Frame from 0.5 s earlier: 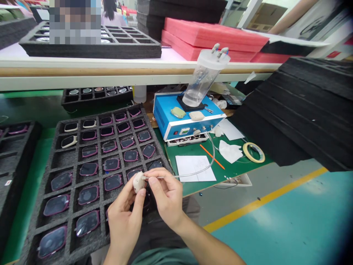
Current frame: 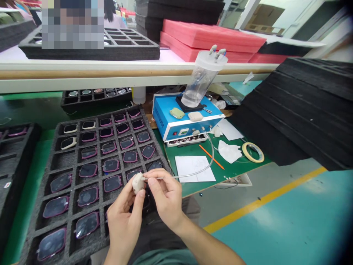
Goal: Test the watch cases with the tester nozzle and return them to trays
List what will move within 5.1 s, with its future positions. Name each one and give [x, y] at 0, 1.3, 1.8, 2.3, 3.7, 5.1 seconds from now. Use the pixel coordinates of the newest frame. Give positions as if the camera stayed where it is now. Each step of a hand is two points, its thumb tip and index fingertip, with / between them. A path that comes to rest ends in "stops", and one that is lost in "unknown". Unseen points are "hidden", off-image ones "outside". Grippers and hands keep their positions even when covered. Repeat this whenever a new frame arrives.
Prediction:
cream watch case: [138, 183] outside [332, 56] [348, 51] hidden hidden
black watch case: [155, 166] hidden hidden hidden [153, 167] [152, 174]
tester nozzle with clear tube: [151, 178] hidden [201, 160] [207, 161] [179, 172] [160, 175]
left hand: [143, 189]/[138, 176] outside [345, 45]/[323, 56] [351, 46]/[342, 49] [154, 171]/[152, 160] [156, 182]/[151, 169]

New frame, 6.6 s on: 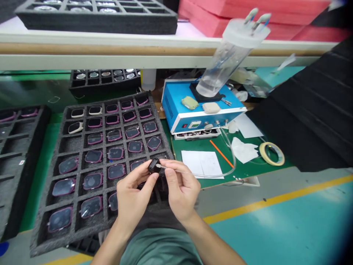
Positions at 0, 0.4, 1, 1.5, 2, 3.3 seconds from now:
tester nozzle with clear tube: [163, 167] [164, 166] [164, 166] [163, 166] [163, 167] [170, 165]
left hand: [157, 174]/[152, 161] [157, 173]/[151, 160] [157, 173]/[152, 160] [156, 174]/[152, 161] [156, 174]/[151, 160] [154, 169]/[146, 157]
right hand: [168, 170]/[164, 168] [168, 169]/[163, 166] [168, 168]/[162, 167] [168, 169]/[163, 167] [167, 169]/[162, 167] [176, 169]/[171, 162]

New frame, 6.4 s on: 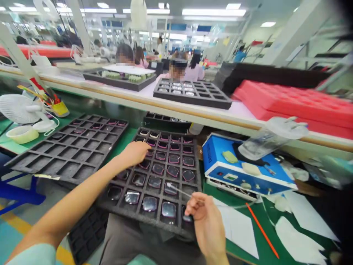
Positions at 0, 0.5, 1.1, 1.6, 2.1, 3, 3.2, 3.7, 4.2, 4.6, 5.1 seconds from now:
cream watch case: hidden hidden [189, 180] [185, 185] [181, 181] [189, 185] stops
tester nozzle with clear tube: [174, 188] [187, 182] [203, 188] [196, 190] [196, 190] [198, 189] stops
left hand: [151, 156]/[149, 154] [147, 136]/[146, 138] [189, 181]/[181, 174] [187, 191]/[184, 182] [184, 185]/[179, 175] [187, 193]/[187, 183] [187, 193]/[187, 183] [187, 193]/[187, 183] [187, 193]/[187, 183] stops
right hand: [206, 200]/[193, 200] [204, 191]/[194, 190] [215, 189]/[204, 185] [207, 195]/[207, 196] [203, 196]/[201, 193] [203, 195]/[201, 190] [203, 195]/[201, 190] [203, 194]/[201, 189] [203, 195]/[201, 189] [203, 193]/[200, 189] [204, 192]/[200, 187]

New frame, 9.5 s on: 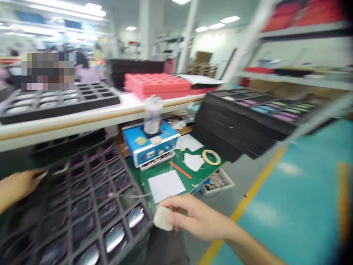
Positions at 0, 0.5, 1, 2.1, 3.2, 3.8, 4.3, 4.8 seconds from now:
cream watch case: [163, 219] [246, 83] [238, 98] hidden hidden hidden hidden hidden
cream watch case: hidden hidden [96, 197] [98, 215] [105, 210] [105, 210] [105, 210] [107, 207]
tester nozzle with clear tube: [116, 195] [116, 195] [116, 195] [121, 201] stops
right hand: [166, 217]/[156, 218] [248, 80]/[246, 84] [231, 109]/[230, 104] [129, 199]/[126, 200] [126, 204]/[123, 202] [126, 203]/[123, 201] [126, 203]/[122, 201] [125, 200]/[120, 199]

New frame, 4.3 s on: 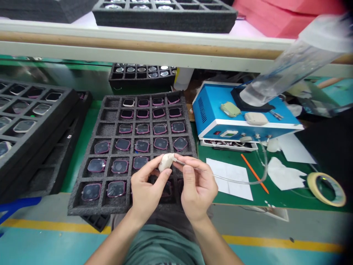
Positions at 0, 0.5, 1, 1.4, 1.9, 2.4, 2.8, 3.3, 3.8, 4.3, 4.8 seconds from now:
right hand: [188, 167]/[185, 163] [188, 164]/[185, 160] [188, 163]/[186, 160] [188, 163]/[186, 160] [189, 163]/[185, 159] [189, 163]/[185, 160] [189, 163]/[185, 160] [189, 163]/[185, 159] [189, 163]/[185, 159] [189, 163]/[185, 160] [161, 171]/[170, 151]

